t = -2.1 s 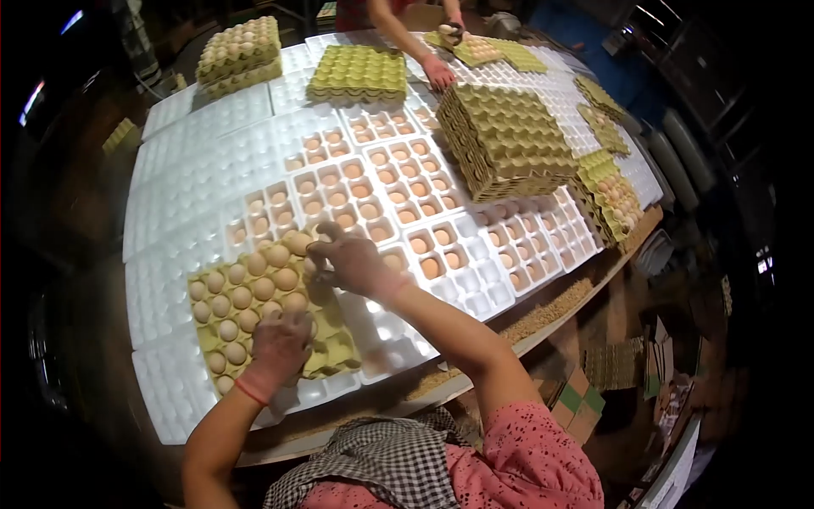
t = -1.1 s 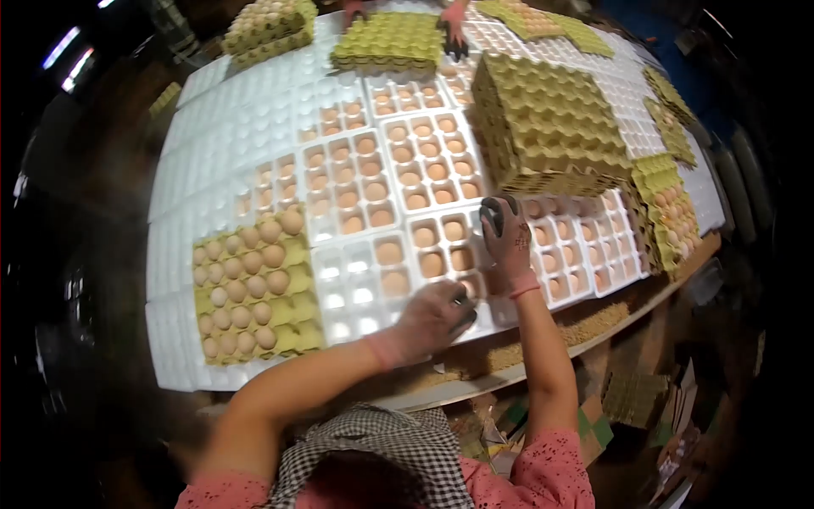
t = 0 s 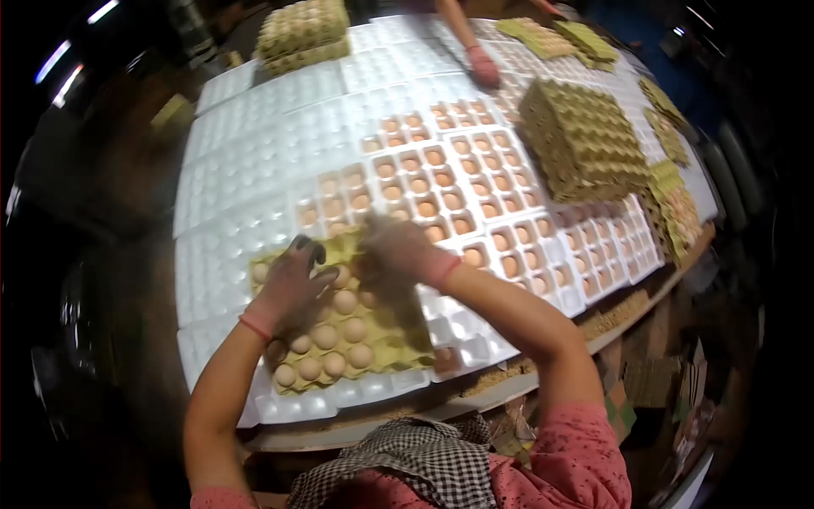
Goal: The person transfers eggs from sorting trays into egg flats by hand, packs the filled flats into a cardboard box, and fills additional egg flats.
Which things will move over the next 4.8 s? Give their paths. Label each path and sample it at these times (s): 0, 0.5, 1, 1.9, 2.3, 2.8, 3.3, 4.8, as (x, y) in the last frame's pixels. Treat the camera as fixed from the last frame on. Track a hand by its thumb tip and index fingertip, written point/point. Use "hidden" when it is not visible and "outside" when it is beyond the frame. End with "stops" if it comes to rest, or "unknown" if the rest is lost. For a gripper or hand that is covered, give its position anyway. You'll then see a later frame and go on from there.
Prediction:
left hand: (326, 274)/(322, 251) (407, 311)/(406, 278) (515, 322)/(520, 298) (352, 363)/(349, 338) (315, 328)/(313, 302) (325, 358)/(326, 333) (438, 267)/(434, 247) (261, 307)/(256, 281)
right hand: (373, 269)/(363, 246) (563, 314)/(570, 288) (546, 262)/(555, 238) (376, 298)/(354, 284) (352, 313)/(340, 281) (387, 320)/(394, 302) (440, 262)/(441, 251) (280, 275)/(279, 247)

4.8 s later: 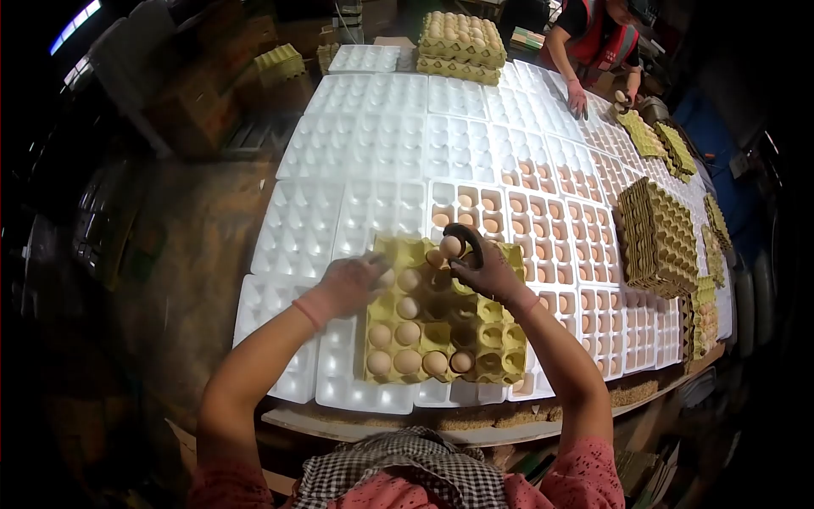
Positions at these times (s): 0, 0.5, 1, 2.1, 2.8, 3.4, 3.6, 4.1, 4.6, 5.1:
yellow-green pulp egg flat: (443, 312) (443, 312) (443, 312) (443, 312) (443, 312) (443, 312) (443, 312) (443, 312) (472, 302) (705, 220)
pale egg: (407, 363) (407, 363) (407, 363) (407, 363) (407, 363) (413, 359) (419, 336) hidden hidden hidden
left hand: (387, 288)/(388, 260) (357, 209)/(353, 189) (362, 218)/(362, 191) (368, 351)/(376, 318) (351, 260)/(356, 234) (403, 374)/(423, 342) (412, 358)/(429, 319) (536, 377)/(556, 359) (392, 301)/(386, 286) (683, 226)/(674, 189)
right hand: (440, 266)/(442, 239) (387, 214)/(397, 209) (421, 239)/(417, 216) (414, 278)/(411, 249) (425, 210)/(424, 201) (473, 367)/(475, 350) (447, 369)/(440, 354) (554, 370)/(566, 352) (525, 353)/(548, 325) (727, 272)/(730, 256)

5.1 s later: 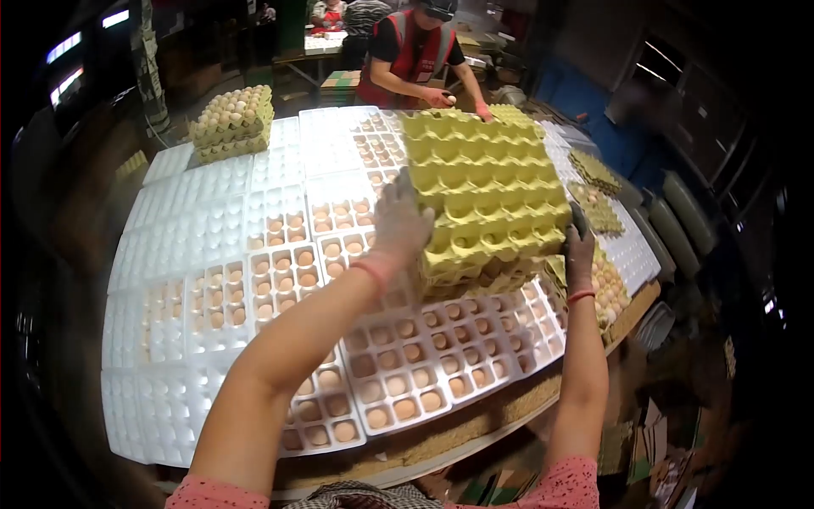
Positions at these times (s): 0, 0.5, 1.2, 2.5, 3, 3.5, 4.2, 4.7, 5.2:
yellow-green pulp egg flat: (483, 181) (477, 226) (446, 227) stops
yellow pulp flat of brown eggs: hidden hidden hidden outside outside outside hidden outside (327, 410)
yellow pulp flat of brown eggs: hidden hidden hidden outside outside outside hidden hidden (337, 416)
left hand: (429, 210)/(400, 172) (438, 241)/(443, 241) (273, 436)/(265, 419) unknown
right hand: (571, 225)/(571, 202) (528, 256)/(521, 253) (463, 304)/(470, 275) outside outside outside outside outside (414, 367)/(386, 359)

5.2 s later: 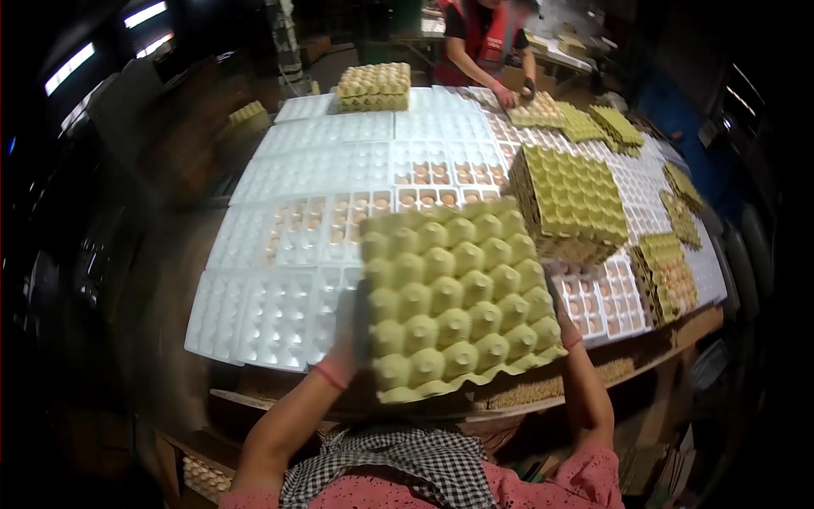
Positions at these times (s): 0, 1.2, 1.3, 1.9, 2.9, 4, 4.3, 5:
empty yellow-green pulp egg flat: (460, 295) (574, 175) (573, 174) (577, 183) (567, 182) stops
yellow pulp flat of brown eggs: (463, 316) (474, 296) (474, 296) (474, 296) (264, 271) (241, 279) stops
yellow pulp flat of brown eggs: (464, 328) (473, 307) stops
left hand: (371, 301)/(392, 291) (341, 255)/(339, 243) (324, 266)/(319, 253) (368, 315)/(364, 295) (197, 295)/(202, 275) (186, 318)/(198, 312) (206, 312)/(201, 282) (234, 302)/(238, 282)
right hand: (549, 280)/(522, 277) (594, 230)/(585, 219) (597, 230)/(587, 220) (525, 181)/(535, 177) (324, 319)/(347, 277) (275, 380)/(287, 373) (243, 314)/(237, 298) (273, 280)/(274, 272)

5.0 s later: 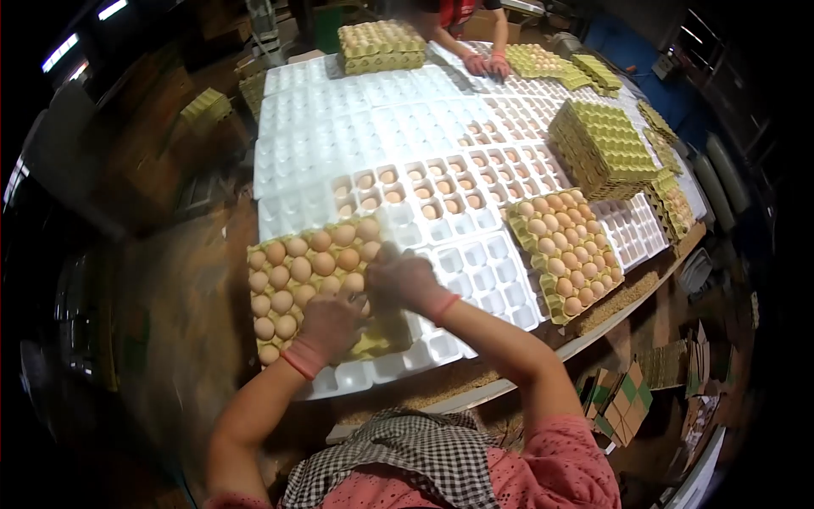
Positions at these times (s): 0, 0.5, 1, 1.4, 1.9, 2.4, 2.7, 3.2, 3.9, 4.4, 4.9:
left hand: (364, 331)/(359, 304) (411, 235)/(412, 219) (346, 178)/(341, 165) (345, 247)/(349, 227) (318, 248)/(320, 224) (274, 217)/(272, 200) (279, 195)/(272, 187) (280, 246)/(285, 221) (242, 204)/(244, 194) (261, 177)/(254, 168) (268, 178)/(267, 176)
right hand: (385, 284)/(379, 274) (447, 216)/(450, 202) (372, 224)/(360, 204) (372, 261)/(372, 242) (347, 243)/(349, 235) (270, 175)/(275, 173) (288, 191)/(287, 185) (329, 233)/(324, 218) (297, 234)/(298, 231) (300, 223)/(292, 208) (278, 159)/(277, 150)

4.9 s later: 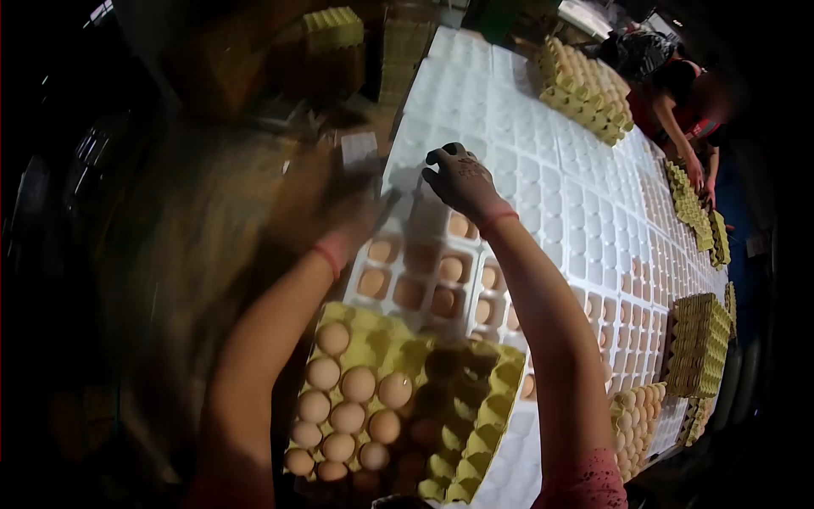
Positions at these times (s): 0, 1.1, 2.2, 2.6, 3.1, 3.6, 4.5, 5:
left hand: (399, 191)/(392, 177) (315, 397)/(333, 377) (408, 186)/(417, 164) (408, 196)/(396, 162) (295, 397)/(298, 356) (300, 424)/(312, 394) outside/(527, 489) (620, 412)/(631, 399)
right hand: (430, 173)/(432, 157) (371, 423)/(353, 399) (498, 180)/(509, 166) (518, 207)/(525, 193) (426, 463)/(414, 444) (422, 474)/(431, 448) (574, 435)/(587, 421) (608, 431)/(614, 414)

